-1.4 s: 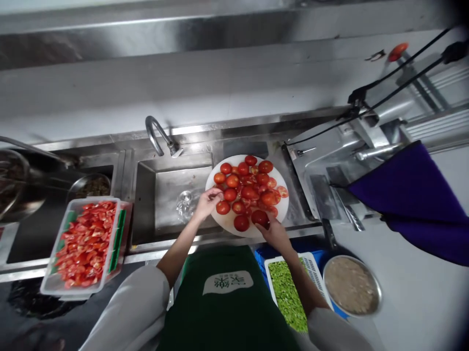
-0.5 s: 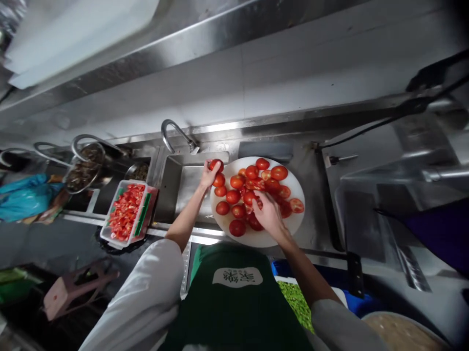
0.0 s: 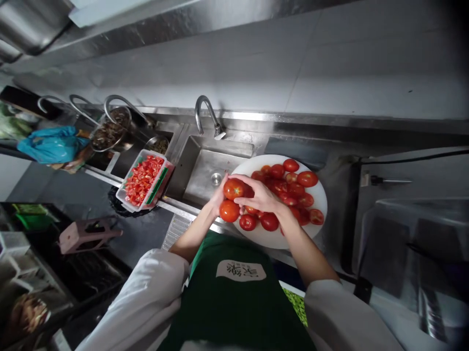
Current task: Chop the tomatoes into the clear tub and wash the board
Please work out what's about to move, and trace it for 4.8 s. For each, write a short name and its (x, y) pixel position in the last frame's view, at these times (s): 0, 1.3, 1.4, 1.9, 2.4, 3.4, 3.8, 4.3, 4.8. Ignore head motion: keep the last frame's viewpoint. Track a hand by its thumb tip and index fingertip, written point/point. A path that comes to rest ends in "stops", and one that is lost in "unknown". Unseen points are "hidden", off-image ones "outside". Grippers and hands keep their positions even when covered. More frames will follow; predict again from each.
handful of whole tomatoes: (232, 200) (223, 212) (224, 219) (236, 217) (243, 213) (245, 213) (238, 210) (241, 210) (230, 213)
handful of whole tomatoes: (258, 221) (258, 221) (258, 221) (258, 221) (266, 232) (290, 234) (264, 231) (269, 233) (278, 233)
left hand: (226, 173)/(242, 195) (232, 209)/(236, 200) (231, 217)/(238, 210) (255, 232)/(244, 216) (251, 228)/(243, 210) (253, 227)/(246, 208) (245, 223)/(239, 205) (249, 221)/(243, 206) (230, 206)/(231, 203)
right hand: (234, 199)/(228, 176) (259, 212)/(248, 202) (255, 213)/(243, 205) (250, 206)/(243, 197) (260, 237)/(263, 222) (307, 229)/(282, 219) (256, 234)/(262, 221) (264, 235)/(270, 220) (277, 231)/(278, 224)

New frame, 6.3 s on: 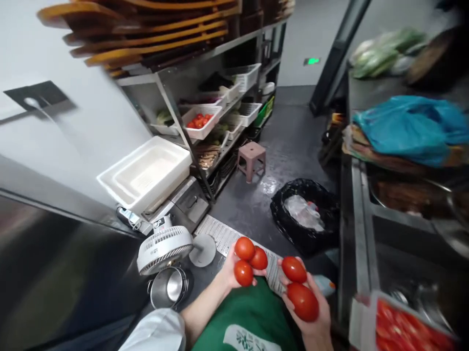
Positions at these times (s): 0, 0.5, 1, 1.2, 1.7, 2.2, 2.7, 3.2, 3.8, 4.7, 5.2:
handful of whole tomatoes: (248, 260) (206, 138) (193, 125) (193, 128) (190, 126) hidden hidden hidden hidden hidden hidden
handful of whole tomatoes: (299, 289) (232, 139) (204, 121) (202, 128) (200, 128) hidden hidden hidden hidden hidden hidden
left hand: (238, 241)/(260, 248) (198, 129)/(207, 131) (198, 118)/(194, 120) (197, 125)/(195, 124) (194, 127)/(189, 123) (337, 218)/(344, 221) outside outside unknown
right hand: (309, 274)/(299, 260) (232, 128)/(231, 128) (195, 115)/(198, 116) (195, 123)/(195, 123) (245, 166)/(245, 169) (276, 236)/(275, 235) outside/(302, 343) unknown

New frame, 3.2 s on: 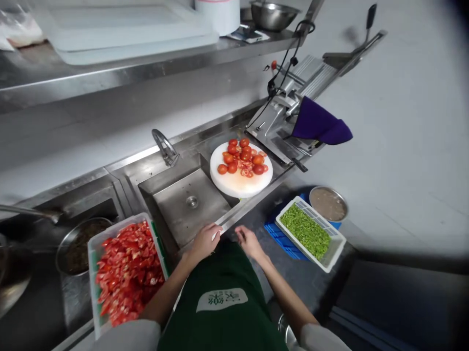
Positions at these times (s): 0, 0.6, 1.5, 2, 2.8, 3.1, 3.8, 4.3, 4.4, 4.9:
handful of three whole tomatoes: (227, 167) (227, 167) (239, 186) (223, 192) (224, 182) (227, 188) (226, 191) (230, 192) stops
left hand: (218, 233)/(224, 234) (222, 180)/(222, 180) (242, 168)/(237, 166) (228, 177)/(219, 171) (224, 165)/(226, 169) (224, 172)/(229, 175) (223, 173)/(221, 174) (227, 174)/(225, 175) (230, 174)/(227, 175) (231, 173)/(229, 174)

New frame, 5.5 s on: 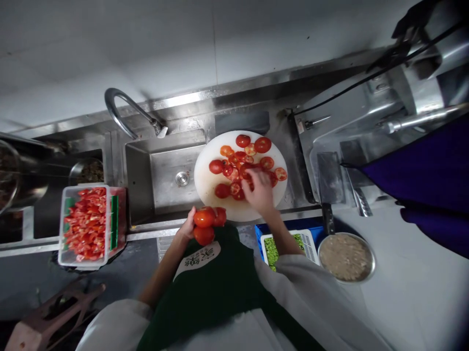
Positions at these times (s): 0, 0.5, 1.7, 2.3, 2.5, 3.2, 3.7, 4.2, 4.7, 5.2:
handful of three whole tomatoes: (207, 223) (209, 219) (206, 222) (207, 224) (208, 222) (206, 222) (207, 222) (206, 220) (201, 222) (160, 252)
oval orange-red tomato: hidden (271, 185) (263, 220) (257, 193) (254, 179) (254, 192) (251, 182) (234, 192) (228, 200) (160, 266)
left hand: (196, 202)/(215, 213) (196, 204)/(217, 210) (195, 206)/(214, 212) (196, 206)/(212, 212) (196, 207)/(210, 211) (198, 205)/(212, 209) (198, 207)/(210, 210) (195, 206)/(209, 208) (186, 207)/(208, 211) (140, 248)/(160, 239)
right hand: (243, 185)/(241, 176) (278, 188)/(267, 178) (269, 199)/(246, 202) (245, 194)/(255, 177) (241, 179)/(247, 162) (252, 170)/(238, 175) (240, 178)/(246, 164) (222, 199)/(221, 185) (217, 193)/(224, 189) unknown

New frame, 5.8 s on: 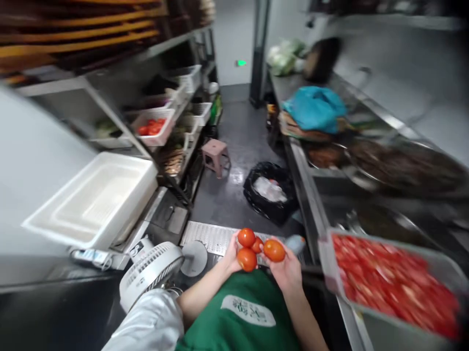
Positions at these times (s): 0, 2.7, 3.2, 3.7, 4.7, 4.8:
left hand: (240, 227)/(256, 238) (274, 292)/(272, 294) outside unknown

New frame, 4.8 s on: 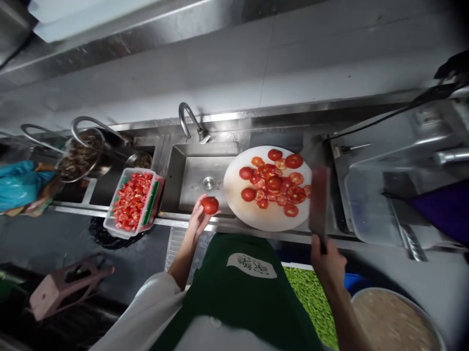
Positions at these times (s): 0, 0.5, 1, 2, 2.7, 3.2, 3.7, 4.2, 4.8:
red tomato: (210, 205) (228, 204) (236, 203) (236, 203) (238, 203) (238, 203) hidden hidden hidden
cleaver with black handle: (319, 205) (256, 205) (252, 211) (257, 216) (257, 213) (269, 204) (302, 214) (307, 218) (279, 221)
left hand: (202, 205)/(207, 195) (233, 209)/(228, 202) (241, 205)/(242, 202) (238, 206)/(238, 202) (237, 207)/(240, 205) (240, 208)/(239, 205) (272, 210)/(277, 200) (250, 204)/(251, 200) (249, 205)/(246, 198)
right hand: (313, 240)/(315, 238) (271, 227)/(272, 231) (275, 243)/(275, 246) (276, 240)/(276, 243) (281, 244)/(282, 249) (295, 238)/(295, 235) (319, 241)/(320, 225) (324, 257)/(325, 254) (300, 256)/(300, 260)

